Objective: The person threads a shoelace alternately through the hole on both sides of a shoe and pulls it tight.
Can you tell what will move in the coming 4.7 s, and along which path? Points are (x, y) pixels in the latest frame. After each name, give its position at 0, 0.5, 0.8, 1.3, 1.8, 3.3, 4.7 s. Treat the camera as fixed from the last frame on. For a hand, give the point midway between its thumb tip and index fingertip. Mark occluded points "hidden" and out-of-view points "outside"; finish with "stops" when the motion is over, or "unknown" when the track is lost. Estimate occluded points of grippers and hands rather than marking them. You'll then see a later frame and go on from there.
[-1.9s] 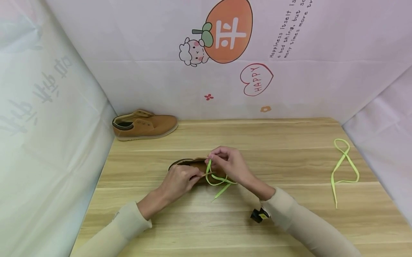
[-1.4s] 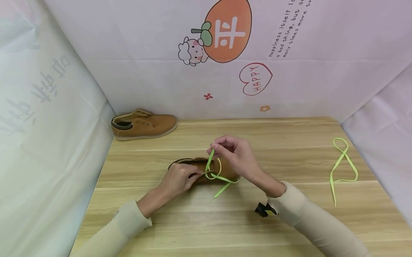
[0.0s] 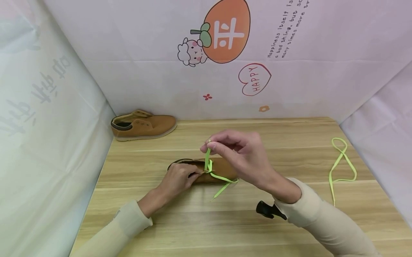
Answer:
left hand: (206, 174) (206, 174) (205, 174) (206, 174) (206, 174) (201, 159) (205, 161)
right hand: (211, 149) (212, 160) (201, 192) (189, 240) (190, 235) (220, 196) (222, 195)

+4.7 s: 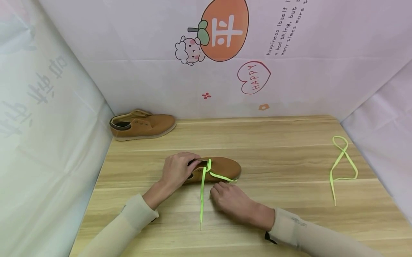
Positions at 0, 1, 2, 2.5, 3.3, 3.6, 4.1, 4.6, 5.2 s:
right hand: (221, 194) (225, 193) (220, 149) (215, 151) (213, 159) (210, 159) stops

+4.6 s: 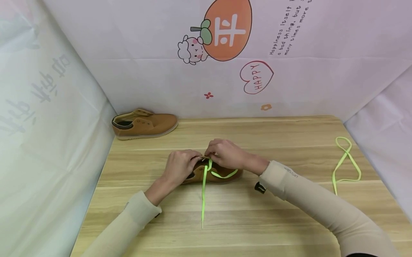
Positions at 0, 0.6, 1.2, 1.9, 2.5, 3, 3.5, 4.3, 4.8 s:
right hand: (211, 157) (210, 157) (209, 158) (206, 158) (206, 146) (200, 137) (198, 136) (201, 137) (204, 137)

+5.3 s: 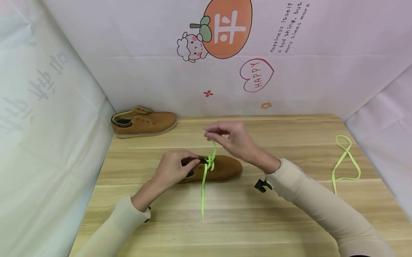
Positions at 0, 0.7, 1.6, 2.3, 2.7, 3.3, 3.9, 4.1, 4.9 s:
neon green shoelace: (209, 166) (209, 168) (207, 173) (207, 178) stops
left hand: (203, 161) (202, 174) stops
right hand: (209, 136) (212, 146) (211, 162) (211, 168) (211, 168) (207, 170) (204, 172) stops

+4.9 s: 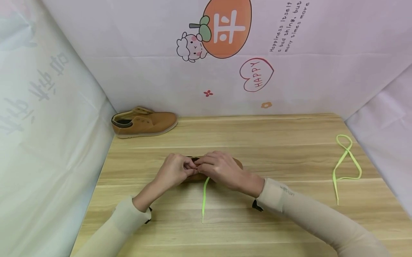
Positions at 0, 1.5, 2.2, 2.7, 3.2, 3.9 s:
neon green shoelace: (207, 181) (208, 169) stops
left hand: (201, 172) (201, 173) (201, 172) (199, 160) (202, 157) (204, 159)
right hand: (202, 170) (188, 215) (189, 215) (192, 214) (197, 217) (209, 224)

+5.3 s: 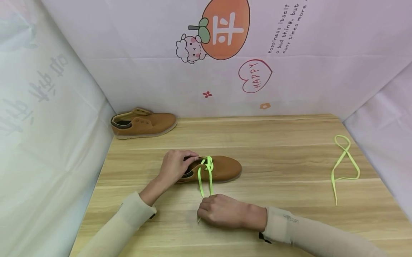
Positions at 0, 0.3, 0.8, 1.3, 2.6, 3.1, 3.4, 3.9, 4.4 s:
right hand: (207, 214) (206, 199) (209, 173) (210, 159) (205, 155) (204, 157) (202, 159) (202, 156) (204, 146)

